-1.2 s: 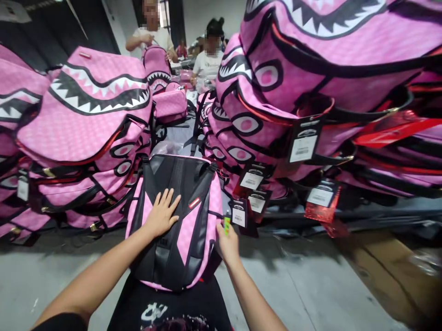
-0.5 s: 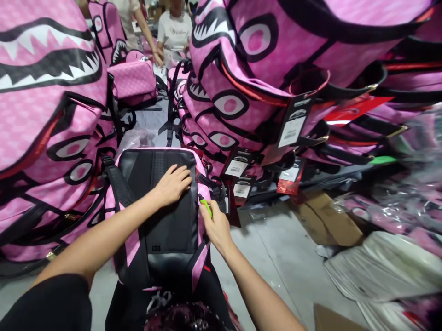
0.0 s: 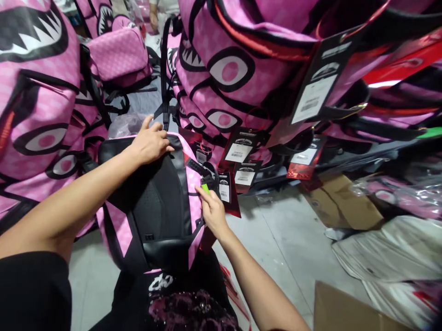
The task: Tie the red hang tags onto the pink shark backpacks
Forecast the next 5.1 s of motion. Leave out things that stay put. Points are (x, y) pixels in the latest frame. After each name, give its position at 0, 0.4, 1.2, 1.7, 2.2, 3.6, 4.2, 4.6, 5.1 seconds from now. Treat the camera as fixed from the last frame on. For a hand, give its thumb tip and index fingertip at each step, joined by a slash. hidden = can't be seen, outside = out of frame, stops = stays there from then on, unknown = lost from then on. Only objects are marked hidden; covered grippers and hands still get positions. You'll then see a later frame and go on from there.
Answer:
pink backpack with black back panel: (152, 202) (154, 193) (147, 190) (146, 183) (144, 177) (144, 183) (154, 235) (153, 223) (157, 219)
green pen-shaped tool: (206, 190) (210, 187) (196, 182) (191, 171) (189, 168) (191, 180) (180, 220) (164, 238) (168, 214)
left hand: (178, 156)/(169, 154) (179, 187)/(179, 178) (175, 185)/(175, 187) (175, 186)/(176, 186) (177, 188)/(177, 186) (177, 186)/(176, 180) (149, 211)/(144, 211) (141, 194)/(149, 174) (155, 196)/(163, 162)
right hand: (202, 198)/(194, 188) (198, 185)/(194, 180) (183, 183)/(184, 189) (179, 179)/(183, 185) (183, 170)/(188, 175) (183, 186)/(185, 188) (155, 213)/(149, 197) (155, 222)/(142, 219) (161, 213)/(153, 201)

